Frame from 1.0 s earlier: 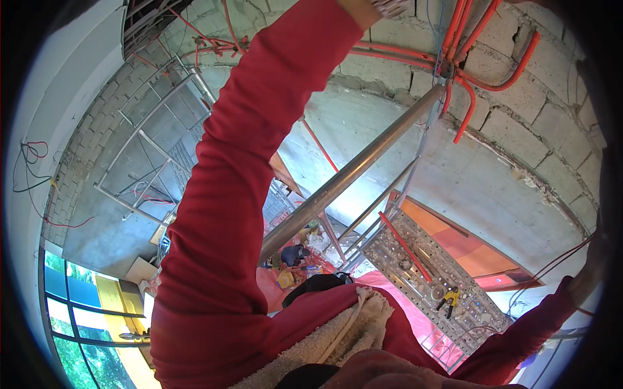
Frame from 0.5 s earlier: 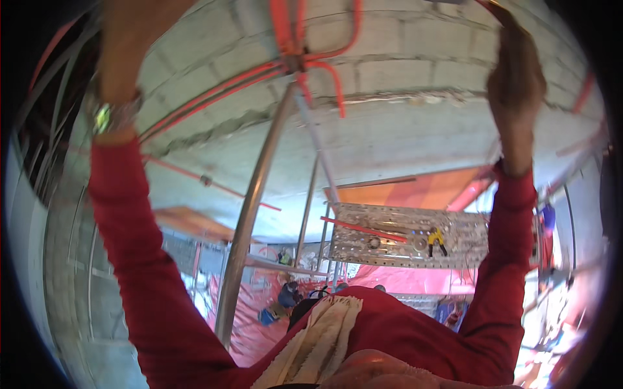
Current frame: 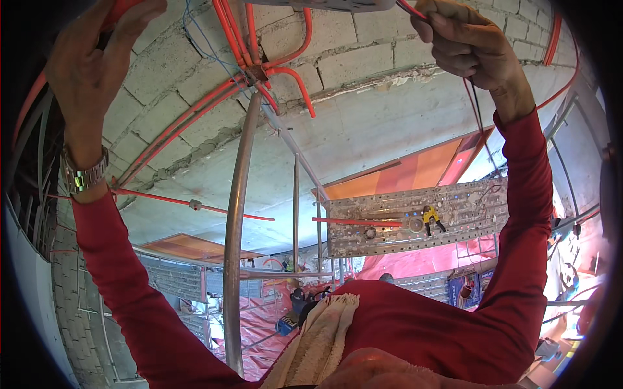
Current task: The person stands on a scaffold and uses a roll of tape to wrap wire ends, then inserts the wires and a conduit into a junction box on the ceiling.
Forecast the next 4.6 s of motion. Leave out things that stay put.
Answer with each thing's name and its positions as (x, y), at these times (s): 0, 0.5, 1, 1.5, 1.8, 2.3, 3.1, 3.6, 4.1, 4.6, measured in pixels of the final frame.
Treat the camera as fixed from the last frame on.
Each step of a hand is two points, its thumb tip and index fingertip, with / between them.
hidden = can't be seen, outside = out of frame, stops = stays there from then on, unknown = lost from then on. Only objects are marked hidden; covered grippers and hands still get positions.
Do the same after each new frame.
grey junction box with orange stubs: (341, 4) (267, 0) outside (262, 8) (267, 32) (272, 67) (276, 74) (279, 78) (282, 95) (265, 89)
long orange conduit: (121, 10) (141, 3) outside (145, 12) (152, 40) (157, 65) (158, 76) (170, 79) (180, 95) (183, 86)
red and black wires: (413, 12) (472, 106) (462, 113) (444, 142) (394, 60) (351, 77) (354, 74) (367, 100) (367, 125) (402, 177)
left hand: (126, 17)/outside (132, 15)/outside (136, 15)/outside (138, 30)/(131, 1) (160, 56)/(143, 25) (159, 92)/(151, 59) (162, 48)/(140, 61) (173, 54)/(147, 71) (173, 71)/(159, 80) (172, 66)/(179, 58)
right hand: (428, 11)/(423, 32) outside/(382, 2) outside/(393, 13) (374, 17)/(369, 20) (424, 71)/(390, 76) (373, 86)/(352, 92) (378, 90)/(362, 79) (390, 120)/(379, 120) (371, 100)/(359, 84) (280, 101)/(280, 92)

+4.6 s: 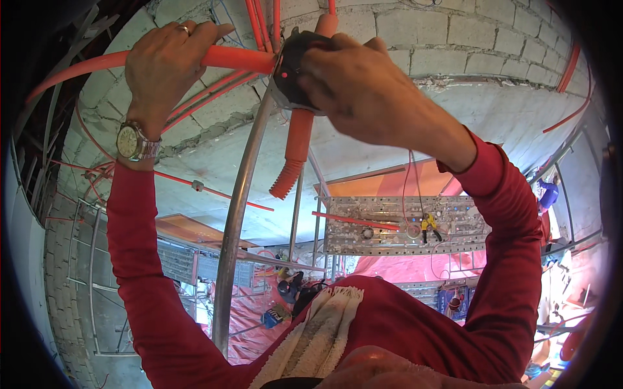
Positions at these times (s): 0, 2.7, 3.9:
grey junction box with orange stubs: (295, 70) (319, 54) (325, 39)
long orange conduit: (216, 56) hidden (226, 19)
red and black wires: (411, 165) (386, 102) (386, 102)
left hand: (208, 37)/(217, 30) (238, 16)/(234, 18) (196, 19)/(194, 8)
right hand: (310, 81)/(310, 74) (341, 251)/(333, 219) (316, 48)/(320, 21)

